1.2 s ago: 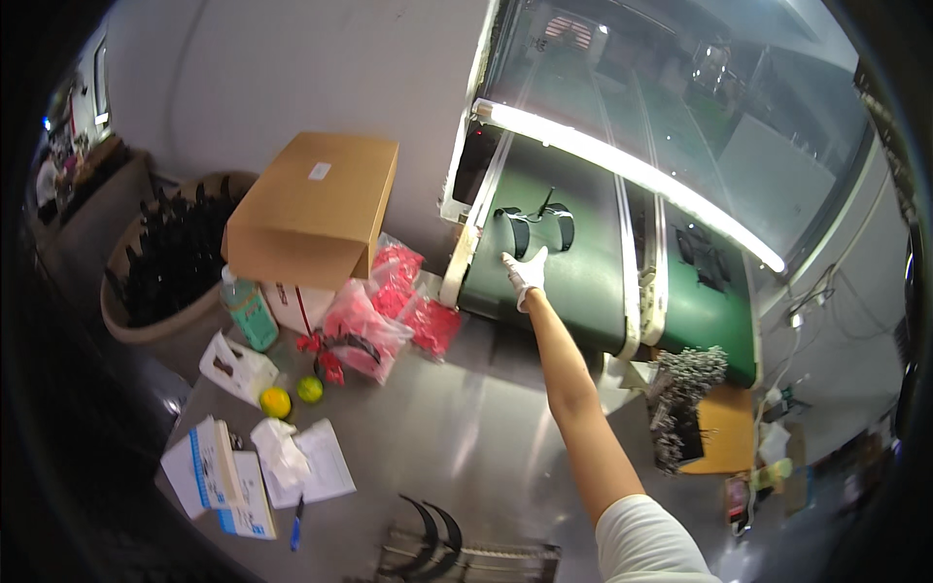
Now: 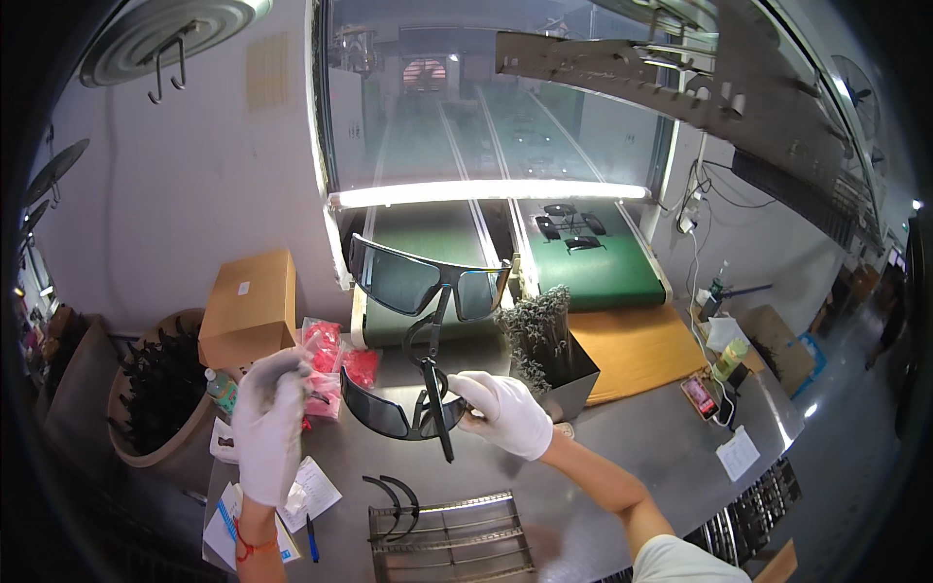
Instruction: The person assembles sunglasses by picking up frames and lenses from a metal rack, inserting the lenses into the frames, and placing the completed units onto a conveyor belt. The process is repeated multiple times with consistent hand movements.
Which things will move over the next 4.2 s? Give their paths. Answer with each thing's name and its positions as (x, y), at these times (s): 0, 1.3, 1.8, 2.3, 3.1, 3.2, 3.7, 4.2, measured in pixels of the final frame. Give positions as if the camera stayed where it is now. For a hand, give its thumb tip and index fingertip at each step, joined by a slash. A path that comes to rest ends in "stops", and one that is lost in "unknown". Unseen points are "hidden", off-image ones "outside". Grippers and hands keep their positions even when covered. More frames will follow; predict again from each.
black sunglasses front: (399, 414) (452, 491) (425, 504) (425, 504) (425, 504) (425, 504) (425, 504) hidden
black sunglasses front: (430, 280) (294, 518) (423, 520) (451, 493) (448, 506) (448, 506) (448, 506) hidden
black plastic clip holder: (434, 372) (334, 530) (399, 539) (143, 383) hidden hidden hidden hidden
left hand: (291, 374)/(295, 355) (313, 520)/(340, 520) (422, 558)/(421, 543) (160, 403)/(140, 375) (548, 571)/(562, 553) (574, 567)/(587, 547) (636, 497)/(634, 480) (653, 448)/(654, 437)
right hand: (462, 415)/(449, 381) (453, 489)/(454, 499) (425, 508)/(434, 520) (451, 480)/(460, 482) (538, 511)/(538, 509) (592, 506)/(591, 504) (671, 400)/(687, 386) (607, 275)/(618, 247)

